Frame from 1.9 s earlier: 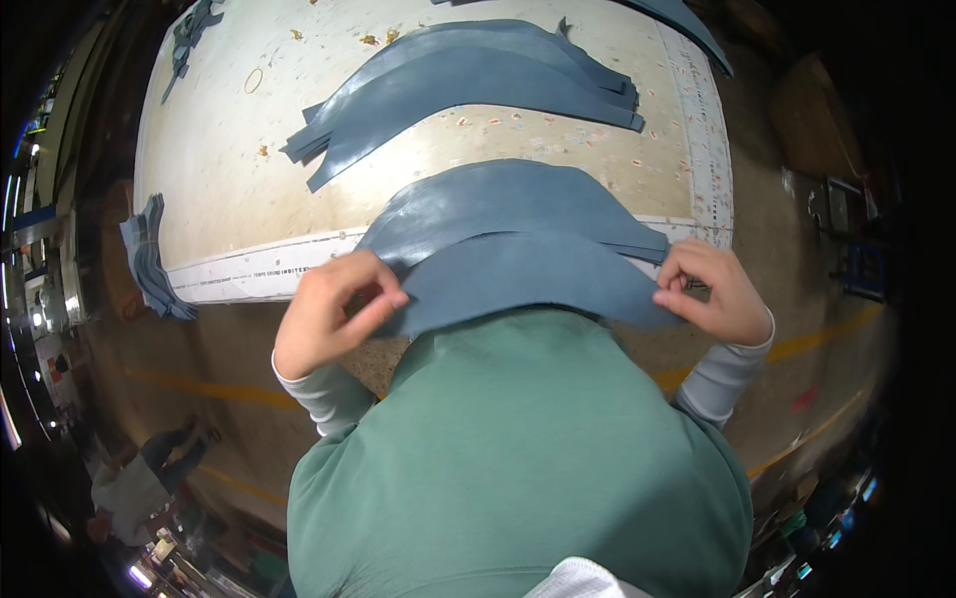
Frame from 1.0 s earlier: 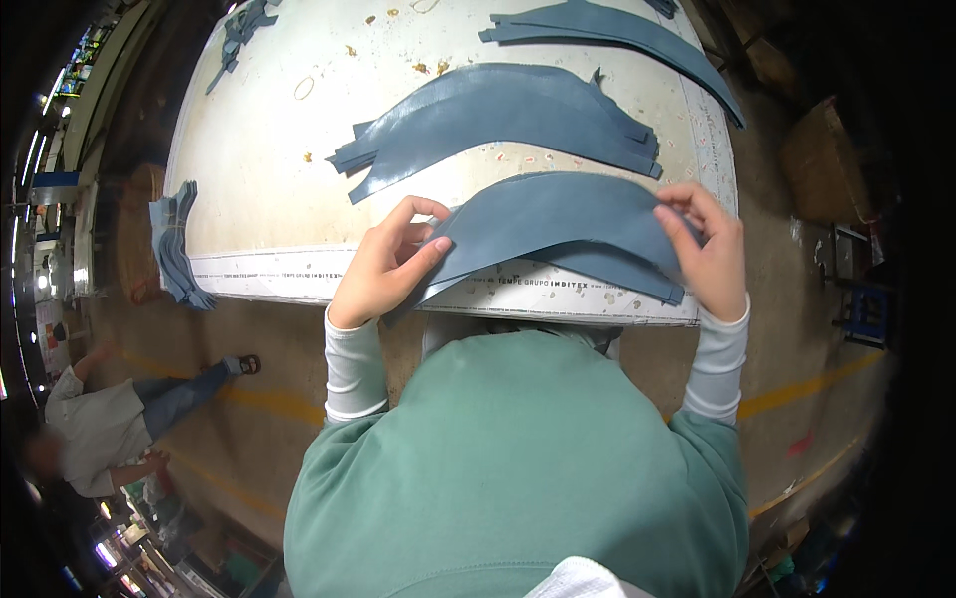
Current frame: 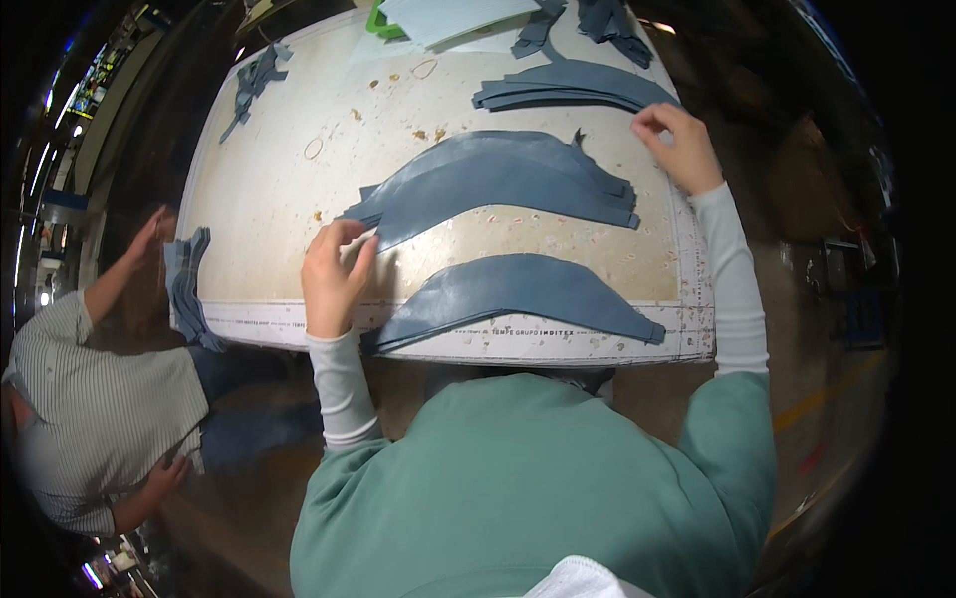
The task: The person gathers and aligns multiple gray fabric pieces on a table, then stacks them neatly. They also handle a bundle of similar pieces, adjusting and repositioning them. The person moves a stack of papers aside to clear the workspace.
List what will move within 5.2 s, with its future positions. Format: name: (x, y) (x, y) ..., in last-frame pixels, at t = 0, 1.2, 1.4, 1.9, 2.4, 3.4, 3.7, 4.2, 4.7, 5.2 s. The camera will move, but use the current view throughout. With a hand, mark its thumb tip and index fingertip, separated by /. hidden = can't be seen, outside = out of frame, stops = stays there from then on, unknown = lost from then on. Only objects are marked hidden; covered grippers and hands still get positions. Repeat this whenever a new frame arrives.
curved blue-gray fabric piece: (493, 179) (494, 196) (497, 228) (524, 282) (524, 282) hidden hidden hidden hidden hidden
curved blue-gray fabric piece: hidden hidden (486, 162) (510, 162) (512, 173) (517, 279) (505, 281) stops
darker curved blue-gray fabric piece: hidden hidden hidden hidden hidden (498, 158) (494, 157) (494, 159) (487, 193) (487, 202)
left hand: (370, 241)/(358, 231) (416, 213)/(406, 195) (415, 246)/(402, 233) (435, 162)/(432, 144) (432, 162)/(418, 154) (435, 333)/(428, 268) (415, 204)/(401, 167) (408, 183)/(404, 174) (378, 204)/(376, 198) (394, 199)/(388, 179)
right hand: (636, 137)/(640, 122) (570, 220)/(579, 203) (585, 244)/(597, 235) (601, 212)/(610, 202) (592, 217)/(604, 211) (614, 328)/(604, 275) (597, 202)/(598, 165) (578, 189)/(582, 152) (583, 206)/(589, 186) (584, 218)/(603, 220)

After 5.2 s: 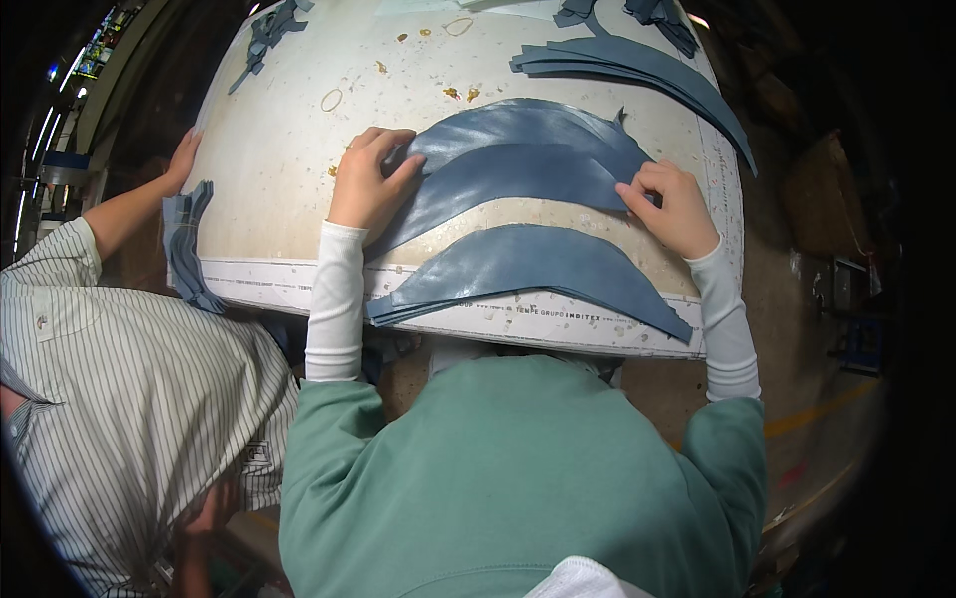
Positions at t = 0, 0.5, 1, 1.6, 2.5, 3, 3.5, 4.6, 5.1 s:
darker curved blue-gray fabric piece: (520, 170) (522, 193) stops
curved blue-gray fabric piece: (520, 123) (522, 133) (526, 133) (515, 177) (537, 256) (535, 255) (530, 199) (561, 196) (548, 257)
left hand: (418, 159)/(412, 137) (408, 151)/(404, 141) (447, 205)/(450, 187) (411, 190)/(407, 174) (440, 281)/(430, 250) (455, 279)/(443, 251) (442, 257)/(425, 244) (402, 212)/(401, 216) (415, 275)/(405, 259)
right hand: (620, 200)/(638, 205) (611, 185)/(620, 160) (631, 169)/(634, 160) (634, 205)/(635, 195) (624, 296)/(628, 254) (623, 288)/(628, 255) (649, 220)/(653, 219) (673, 233)/(681, 217) (633, 288)/(636, 254)

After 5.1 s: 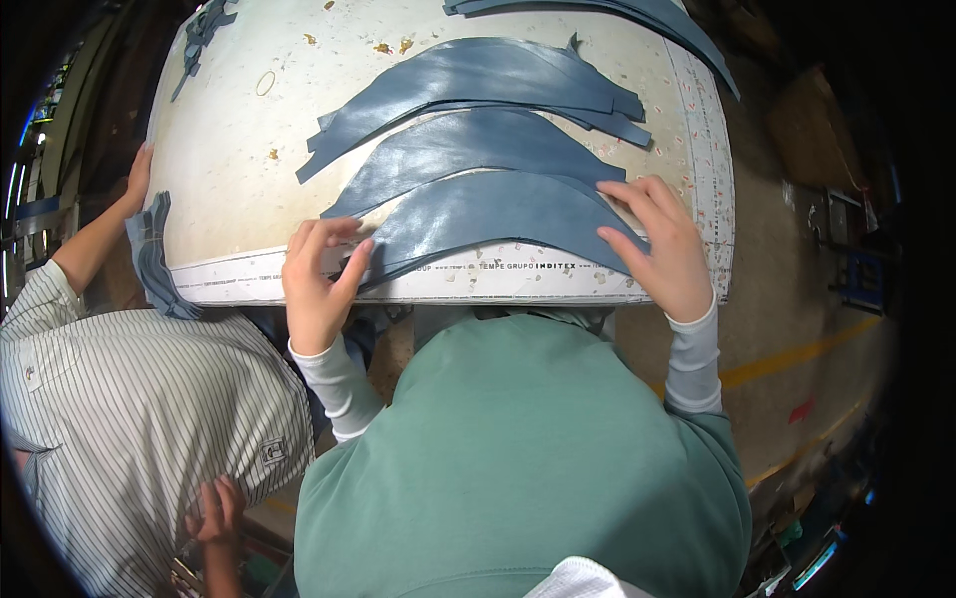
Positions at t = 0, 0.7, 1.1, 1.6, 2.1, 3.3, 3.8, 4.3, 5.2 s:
curved blue-gray fabric piece: hidden hidden (504, 199) (504, 199) (504, 199) (504, 199) (504, 199) (504, 199) (505, 257)
darker curved blue-gray fabric piece: (481, 139) (481, 139) (481, 139) (481, 139) (481, 139) (499, 236) (499, 234) (481, 135) (487, 135)
curved blue-gray fabric piece: (496, 205) (497, 209) (520, 70) outside (636, 9) stops
left hand: (369, 245)/(356, 230) (400, 226)/(380, 195) (426, 176)/(419, 132) (302, 181)/(314, 172) (317, 196)/(311, 190) (388, 268)/(373, 268) (388, 263)/(372, 264) (352, 200)/(339, 186) (386, 297)/(388, 274)
right hand: (611, 229)/(609, 191) (618, 238)/(599, 206) (669, 67)/(603, 44) (696, 34)/(680, 16) (613, 129)/(608, 107) (615, 258)/(640, 266) (619, 251)/(638, 257) (612, 172)/(612, 142) (624, 247)/(623, 227)

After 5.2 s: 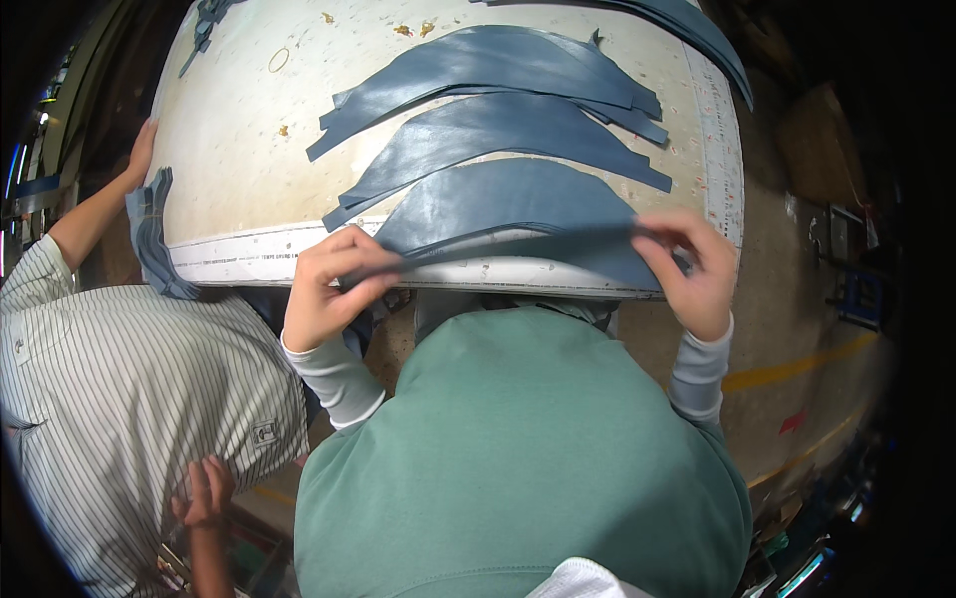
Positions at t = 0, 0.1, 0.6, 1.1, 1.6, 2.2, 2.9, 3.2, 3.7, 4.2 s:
curved blue-gray fabric piece: (520, 244) (510, 198) (507, 200) (674, 15) outside (687, 29) stops
darker curved blue-gray fabric piece: (500, 123) (500, 123) (500, 123) (500, 123) (500, 123) (498, 122) (509, 217) (515, 215) (500, 126) (500, 126)
curved blue-gray fabric piece: hidden hidden hidden (522, 186) (522, 186) (522, 186) (522, 186) (522, 186) (522, 186) (531, 296)
left hand: (394, 280)/(397, 256) (395, 253)/(393, 223) (410, 223)/(399, 188) (368, 206)/(369, 190) (352, 216)/(353, 203) (381, 174)/(366, 156) (398, 249)/(383, 250) (397, 248)/(383, 251) (363, 173)/(360, 163) (428, 270)/(431, 245)
right hand: (638, 241)/(639, 220) (614, 216)/(614, 193) (604, 203)/(607, 181) unknown

